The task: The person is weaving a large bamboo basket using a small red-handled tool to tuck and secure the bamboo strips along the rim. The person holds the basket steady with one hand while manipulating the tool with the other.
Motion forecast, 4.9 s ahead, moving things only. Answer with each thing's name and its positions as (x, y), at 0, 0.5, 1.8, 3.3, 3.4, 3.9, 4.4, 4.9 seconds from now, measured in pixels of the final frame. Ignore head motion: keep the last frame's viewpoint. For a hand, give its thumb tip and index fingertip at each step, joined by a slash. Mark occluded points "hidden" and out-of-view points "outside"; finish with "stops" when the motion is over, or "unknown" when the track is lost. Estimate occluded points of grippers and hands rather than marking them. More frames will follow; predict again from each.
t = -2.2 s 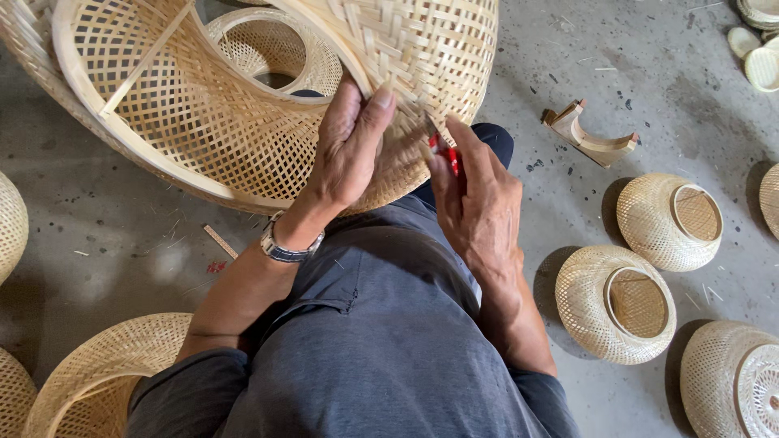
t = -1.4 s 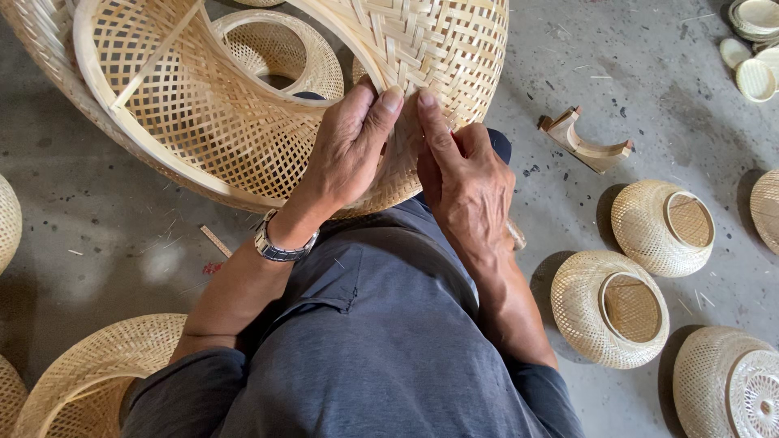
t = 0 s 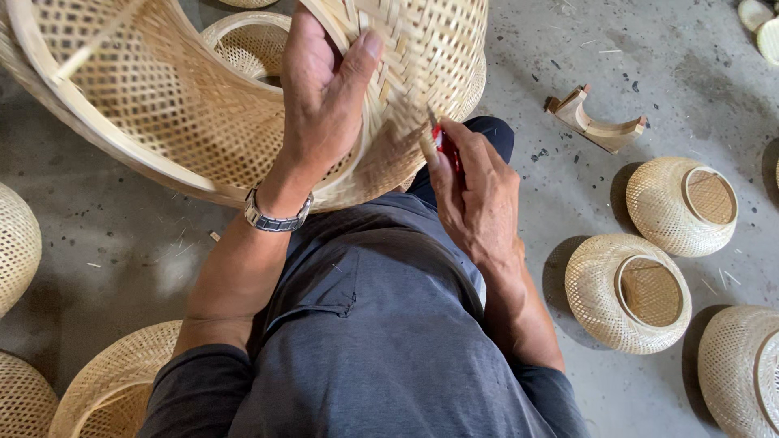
small red-handled tool: (439, 137) (428, 137) (426, 131) (430, 123) stops
left hand: (371, 48)/(362, 18) (394, 80)/(359, 24) (392, 91)/(362, 41) (395, 92)/(365, 44) (394, 92)/(366, 44) (380, 85)/(367, 53) (389, 91)/(367, 51) (391, 90)/(365, 49)
right hand: (432, 150)/(443, 125) (425, 153)/(431, 128) (423, 148)/(432, 122) (425, 140)/(435, 114) (424, 140)/(435, 110) (422, 143)/(437, 111) (419, 145)/(435, 109) (421, 140)/(434, 106)

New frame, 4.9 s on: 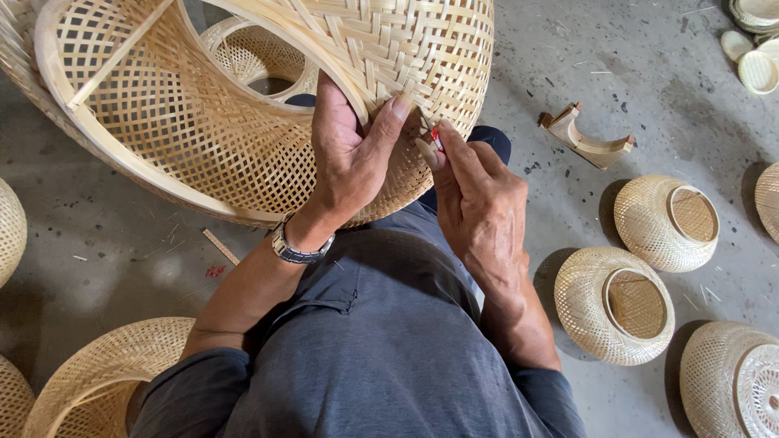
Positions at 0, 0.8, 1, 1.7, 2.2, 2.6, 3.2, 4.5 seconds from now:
small red-handled tool: (433, 134) (432, 134) (429, 134) (428, 136) (422, 143) (425, 142) (429, 143) (452, 155)
left hand: (400, 103)/(378, 63) (386, 84)/(374, 54) (393, 97)/(382, 53) (393, 106)/(380, 61) (389, 100)/(377, 69) (394, 110)/(380, 81) (392, 109)/(385, 85) (393, 113)/(388, 96)
right hand: (428, 151)/(441, 119) (428, 155)/(440, 124) (422, 150)/(432, 125) (425, 151)/(431, 128) (416, 161)/(427, 136) (422, 158)/(432, 133) (425, 155)/(436, 136) (411, 152)/(425, 127)

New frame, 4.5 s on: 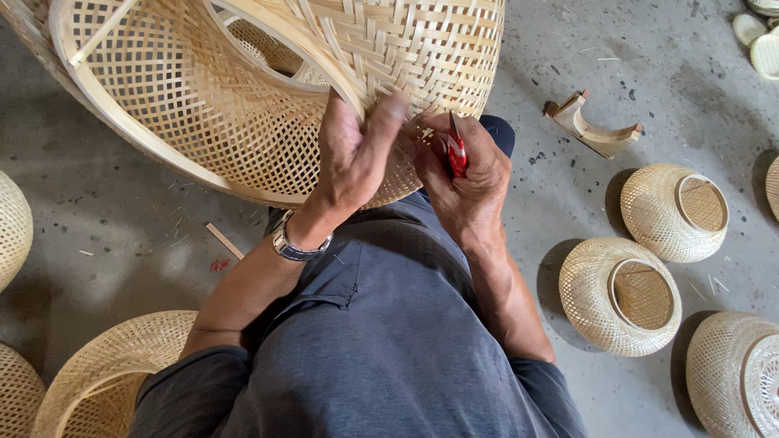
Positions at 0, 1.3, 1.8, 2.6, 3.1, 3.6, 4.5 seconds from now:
large woven bamboo basket: (264, 88) (281, 89) (283, 92) (279, 88) (278, 89) (278, 88) (268, 88)
small red-handled tool: (455, 148) (444, 141) (446, 137) (444, 139) (442, 137) (443, 137) (438, 127)
left hand: (395, 106)/(390, 89) (398, 87)/(395, 54) (405, 95)/(396, 61) (404, 98)/(393, 59) (404, 98)/(397, 62) (405, 98)/(394, 61) (401, 92)/(382, 63)
right hand: (413, 146)/(427, 120) (438, 158)/(447, 135) (439, 151)/(455, 120) (440, 153)/(451, 126) (437, 154)/(450, 125) (441, 154)/(452, 126) (436, 146)/(450, 116)

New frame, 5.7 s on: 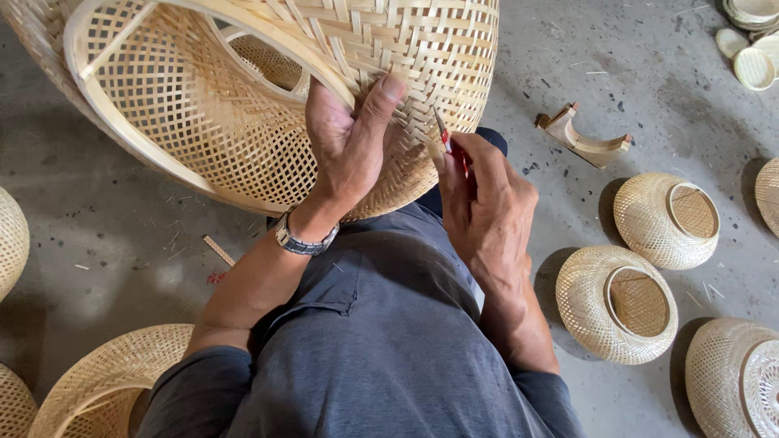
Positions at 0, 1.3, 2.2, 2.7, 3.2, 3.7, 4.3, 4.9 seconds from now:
large woven bamboo basket: (263, 92) (285, 95) (289, 94) (290, 96) (291, 95) (260, 86) (276, 96) (282, 103)
left hand: (392, 87)/(381, 66) (397, 95)/(395, 68) (397, 103)/(395, 78) (393, 97)/(394, 80) (401, 97)/(396, 76) (416, 98)/(407, 50) (408, 104)/(398, 65) (403, 104)/(390, 70)
right hand: (442, 155)/(457, 137) (432, 148)/(443, 125) (433, 149)/(446, 127) (435, 151)/(445, 127) (440, 146)/(453, 126) (446, 144)/(451, 130) (435, 147)/(444, 134) (429, 154)/(435, 139)

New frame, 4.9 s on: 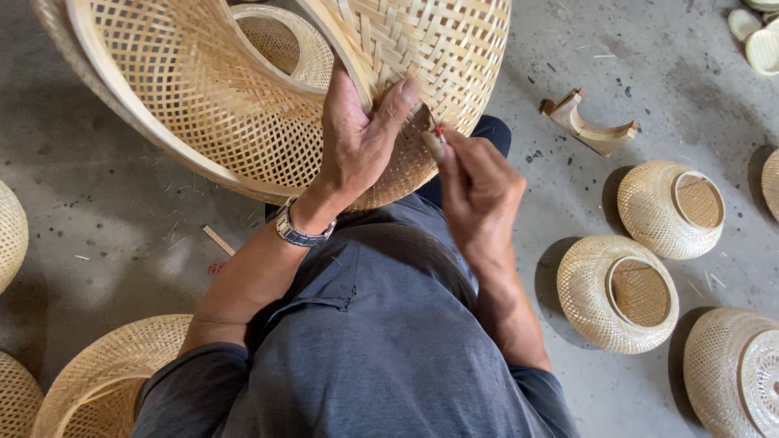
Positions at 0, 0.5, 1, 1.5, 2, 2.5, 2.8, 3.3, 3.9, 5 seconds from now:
large woven bamboo basket: (278, 90) (268, 86) stops
right hand: (431, 145)/(438, 129) (427, 156)/(442, 131) (430, 147)/(444, 122) (429, 149)/(440, 128) (424, 154)/(442, 126) (426, 155)/(440, 128) (426, 150)/(437, 123) (430, 152)/(442, 126) (421, 140)/(440, 114) (426, 138)/(445, 108)

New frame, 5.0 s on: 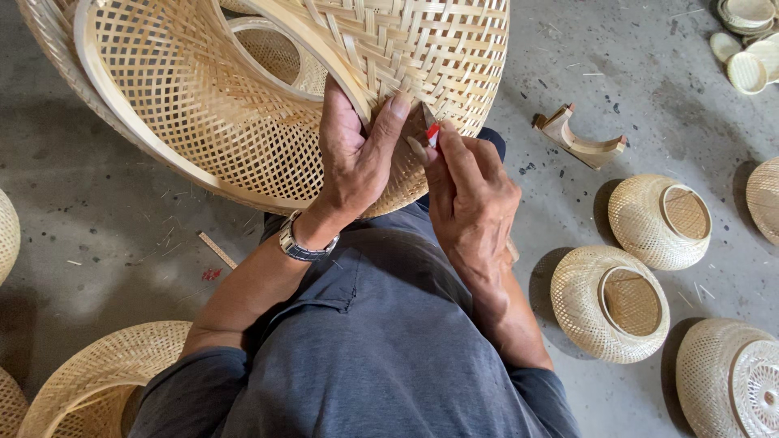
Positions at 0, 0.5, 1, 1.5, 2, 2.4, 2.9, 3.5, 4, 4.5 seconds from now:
large woven bamboo basket: (273, 92) (269, 91) (271, 92) (260, 90) (286, 88) (287, 86) (286, 91) stops
small red-handled tool: (432, 131) (430, 129) (437, 125) (440, 128) (448, 141) (461, 163) (454, 158) (442, 150) (441, 144) (440, 134)
left hand: (397, 108)/(387, 76) (394, 104)/(381, 71) (398, 104)/(380, 65) (385, 82)/(375, 40) (407, 95)/(393, 48) (409, 98)/(390, 54) (397, 102)/(385, 47) (405, 100)/(390, 65) (412, 110)/(395, 64) (415, 112)/(398, 75)
right hand: (427, 148)/(445, 120) (424, 149)/(437, 128) (437, 143)/(447, 117) (433, 141)/(439, 128) (438, 150)/(451, 134) (422, 154)/(448, 119) (421, 153)/(438, 120) (435, 165)/(451, 137) (431, 157)/(449, 136) (438, 149)/(449, 129)

